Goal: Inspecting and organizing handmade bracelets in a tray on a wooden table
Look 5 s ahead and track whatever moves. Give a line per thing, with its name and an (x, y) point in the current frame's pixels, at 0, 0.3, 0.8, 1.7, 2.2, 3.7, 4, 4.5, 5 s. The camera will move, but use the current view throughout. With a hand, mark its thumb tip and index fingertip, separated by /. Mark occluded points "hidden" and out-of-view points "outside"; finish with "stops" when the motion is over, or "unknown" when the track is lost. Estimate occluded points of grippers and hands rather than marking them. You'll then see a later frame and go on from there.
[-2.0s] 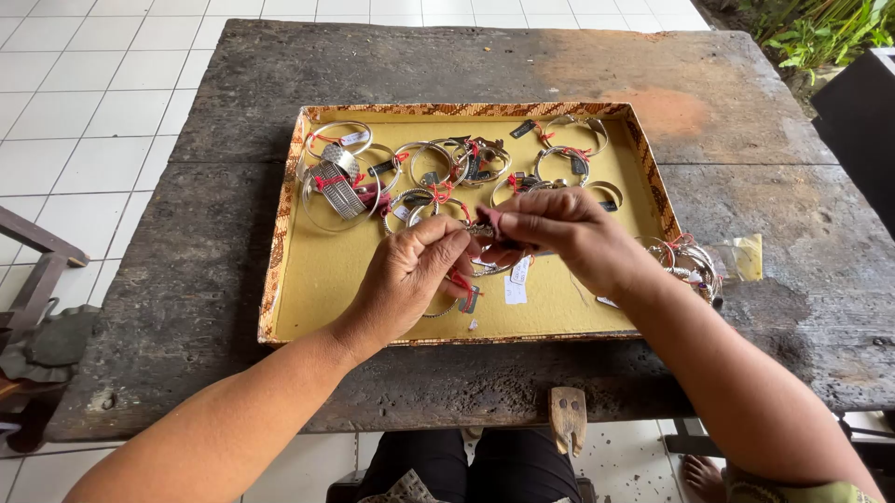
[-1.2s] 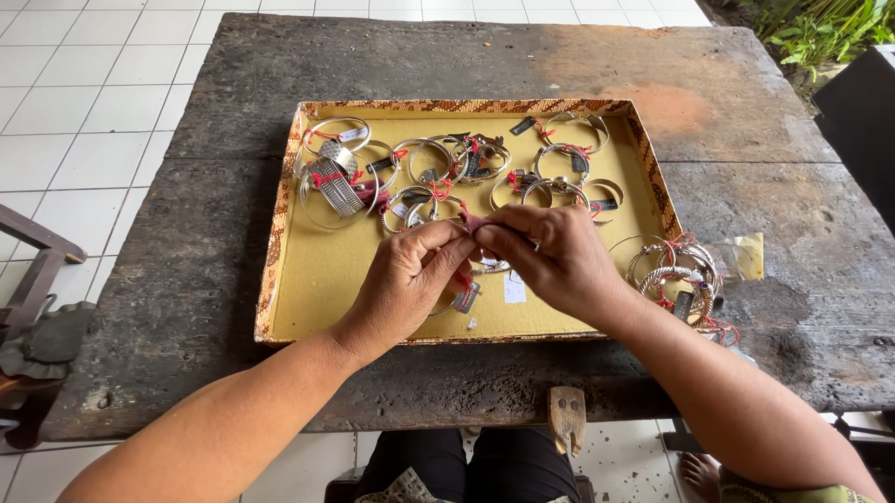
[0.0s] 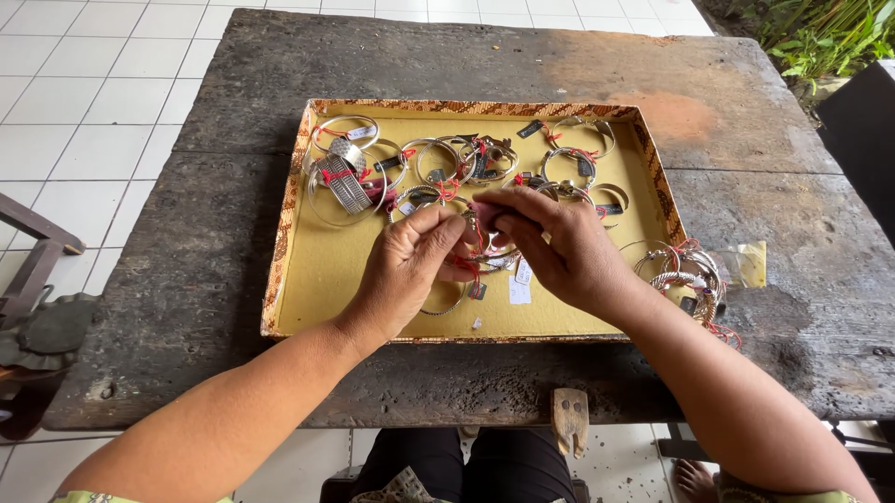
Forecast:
silver bangle with ornate ends and tags on red string: (474, 236) (482, 228) (483, 251) (485, 232) (479, 256) (488, 218) (496, 227) (496, 225) (494, 234)
small maroon polishing cloth: (485, 215) (501, 199) (482, 225) (497, 213) (479, 231) (505, 242) (506, 241) (508, 238) hidden
left hand: (465, 215)/(478, 233) (468, 221)/(479, 240) (477, 233)/(485, 252) (466, 225)/(485, 242) (472, 230)/(480, 255) (484, 250)/(486, 252) (494, 257)/(498, 276) (495, 264)/(495, 272) (491, 246)/(493, 244)
right hand: (499, 221)/(478, 200) (512, 197)/(491, 205) (490, 224)/(468, 199) (503, 205)/(483, 226) (491, 225)/(468, 193) (488, 217)/(482, 244) (503, 219)/(506, 245) (489, 208)/(499, 254) (511, 211)/(503, 205)

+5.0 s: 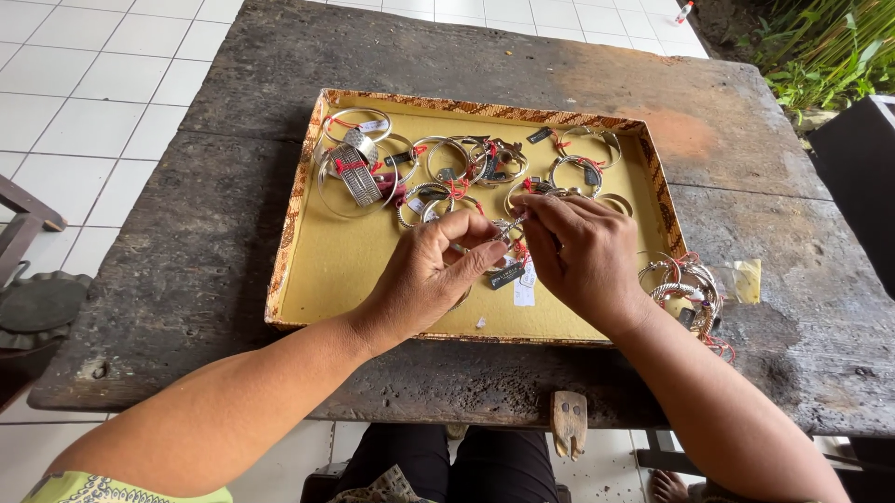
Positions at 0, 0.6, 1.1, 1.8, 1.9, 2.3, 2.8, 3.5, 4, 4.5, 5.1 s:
silver bangle with ornate ends and tags on red string: (508, 235) (504, 245) (498, 229) (491, 230) (491, 232) (484, 222) (495, 233) (513, 240) (501, 240) (504, 244) (499, 234)
small maroon polishing cloth: hidden hidden (509, 224) (511, 228) (509, 227) (523, 222) (507, 196) (508, 227) (515, 239) (516, 228) (519, 215)
left hand: (505, 246)/(505, 245) (509, 249)/(507, 264) (499, 241)/(501, 250) (502, 232)/(495, 237) (497, 229)/(494, 235) (480, 212)/(480, 223) (493, 230)/(498, 244) (503, 247)/(508, 252) (487, 223)/(500, 241) (507, 248)/(512, 257) (503, 244)/(506, 253)
right hand: (525, 213)/(518, 207) (519, 218)/(496, 205) (493, 233)/(477, 238) (502, 242)/(500, 223) (498, 251)/(498, 225) (534, 235)/(541, 217) (507, 235)/(514, 222) (513, 228)/(487, 211) (509, 215)/(504, 245) (519, 217)/(508, 205) (504, 227)/(506, 236)

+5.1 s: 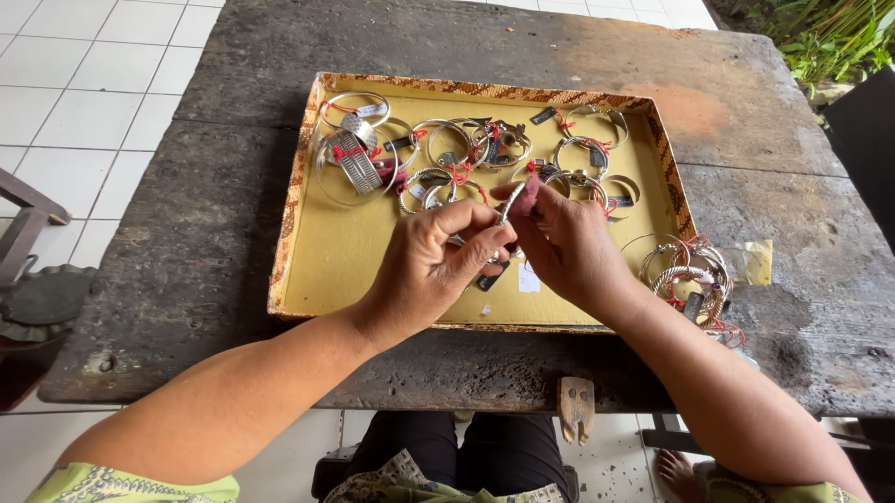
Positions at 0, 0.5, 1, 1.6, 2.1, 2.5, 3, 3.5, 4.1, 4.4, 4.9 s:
silver bangle with ornate ends and tags on red string: (506, 221) (487, 224) (494, 232) (503, 215) (504, 210) (505, 201) (505, 214) (501, 212) (505, 227) (494, 249) (507, 215)
small maroon polishing cloth: (526, 200) (518, 198) (532, 180) (513, 197) (519, 182) (523, 185) (517, 195) (518, 204) (537, 184) (518, 227) (517, 211)
left hand: (511, 232)/(514, 240) (472, 193)/(488, 217) (480, 201)/(494, 225) (486, 213)/(497, 230) (492, 210)/(501, 228) (478, 194)/(493, 212) (481, 200)/(495, 219) (472, 191)/(497, 211) (496, 219)/(506, 243) (510, 231)/(519, 258) (506, 241)/(498, 265)
right hand: (511, 213)/(513, 222) (503, 232)/(509, 228) (521, 190)/(512, 177) (514, 199)/(521, 185) (502, 218)/(502, 208) (534, 174)/(540, 172) (528, 191)/(535, 185) (516, 204)/(530, 198) (519, 206)/(532, 208) (514, 235)/(515, 252) (497, 230)/(498, 211)

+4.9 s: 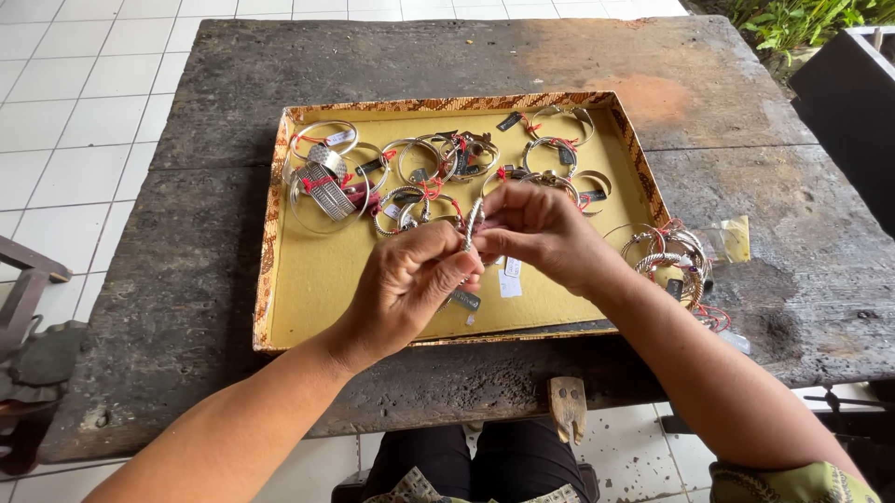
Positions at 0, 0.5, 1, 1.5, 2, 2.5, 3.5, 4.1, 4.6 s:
silver bangle with ornate ends and tags on red string: (473, 232) (470, 222) (472, 227) (469, 263) (474, 245) (474, 249) (466, 247) (472, 230) (458, 223)
small maroon polishing cloth: (489, 224) (479, 224) (479, 223) (475, 215) (472, 226) (473, 230) (475, 231) (490, 225) (477, 210)
left hand: (474, 258)/(472, 281) (442, 227)/(472, 252) (451, 233)/(475, 256) (471, 239)/(480, 270) (473, 248)/(479, 276) (480, 257)/(480, 281) (467, 231)/(478, 241) (449, 215)/(464, 229) (442, 206)/(454, 218)
right hand: (472, 244)/(472, 226) (483, 211)/(477, 205) (469, 231)/(467, 217) (479, 232)/(459, 224) (472, 232)/(464, 225) (471, 238)/(465, 229) (479, 227)/(446, 199) (484, 207)/(473, 195) (486, 208)/(489, 195)

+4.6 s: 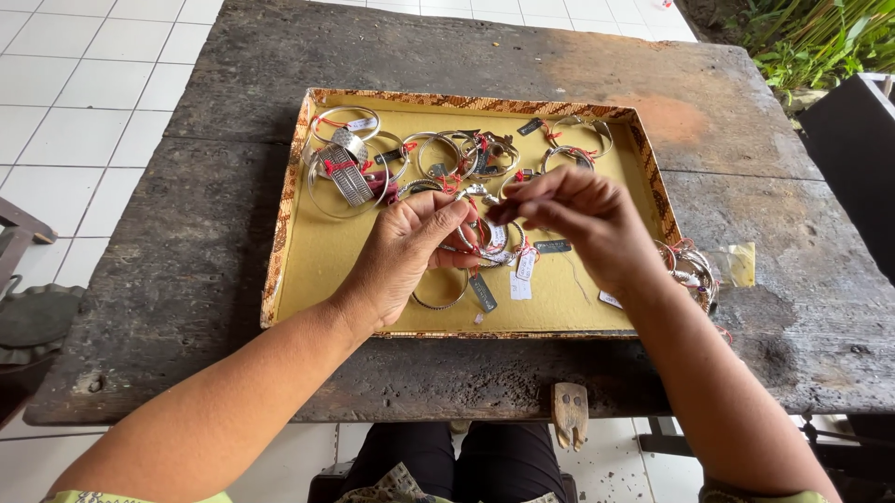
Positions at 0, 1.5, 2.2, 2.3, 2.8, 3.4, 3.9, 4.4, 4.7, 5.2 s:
silver bangle with ornate ends and tags on red string: (481, 222) (490, 224) (496, 240) (491, 237) (483, 223) (485, 237) (489, 239) (494, 233) (496, 251) (493, 235)
small maroon polishing cloth: (502, 211) (504, 215) (497, 217) (493, 215) (527, 186) (494, 219) stops
left hand: (468, 203)/(477, 217) (471, 210)/(484, 203) (484, 228)/(495, 213) (479, 227)/(488, 210) (463, 213)/(468, 188) (483, 233)/(488, 210) (483, 236)/(488, 209) (488, 241)/(494, 216) (492, 238)/(502, 221) (486, 242)/(491, 218)
right hand: (512, 210)/(515, 198) (514, 212)/(520, 203) (508, 215)/(518, 206) (508, 214)/(520, 204) (541, 198)/(545, 184) (490, 226)/(490, 226) (504, 222)/(504, 214) (498, 219)/(501, 223) (508, 218)/(499, 228) (501, 225)/(510, 214)

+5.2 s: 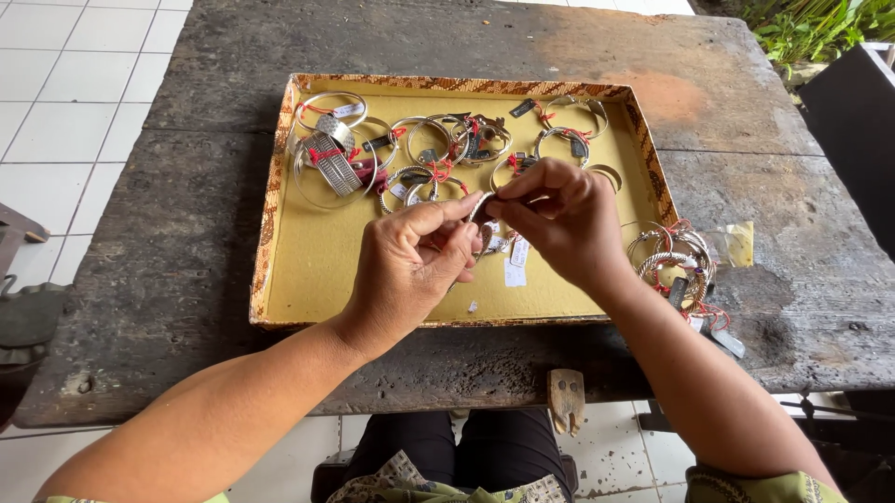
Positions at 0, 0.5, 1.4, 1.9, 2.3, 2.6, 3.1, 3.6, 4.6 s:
silver bangle with ornate ends and tags on red string: (482, 224) (490, 231) (496, 215) (475, 237) (489, 225) (491, 217) (492, 220) (486, 210) (476, 199)
small maroon polishing cloth: (488, 208) (490, 219) (496, 204) (497, 195) (497, 186) (501, 189) (503, 187) (501, 186) (504, 195)
left hand: (475, 230)/(480, 206) (481, 222)/(483, 224) (491, 230)/(493, 226) (482, 223)/(478, 229) (485, 227)/(482, 230) (487, 228)/(484, 234) (484, 225)/(479, 229) (472, 213)/(476, 216) (460, 202)/(465, 197)
right hand: (491, 213)/(500, 200) (491, 206)/(481, 196) (516, 196)/(505, 172) (494, 222)/(455, 203) (498, 187)/(489, 185) (491, 207)/(483, 202) (497, 188)/(486, 182) (501, 197)/(491, 181) (497, 187)/(477, 211)

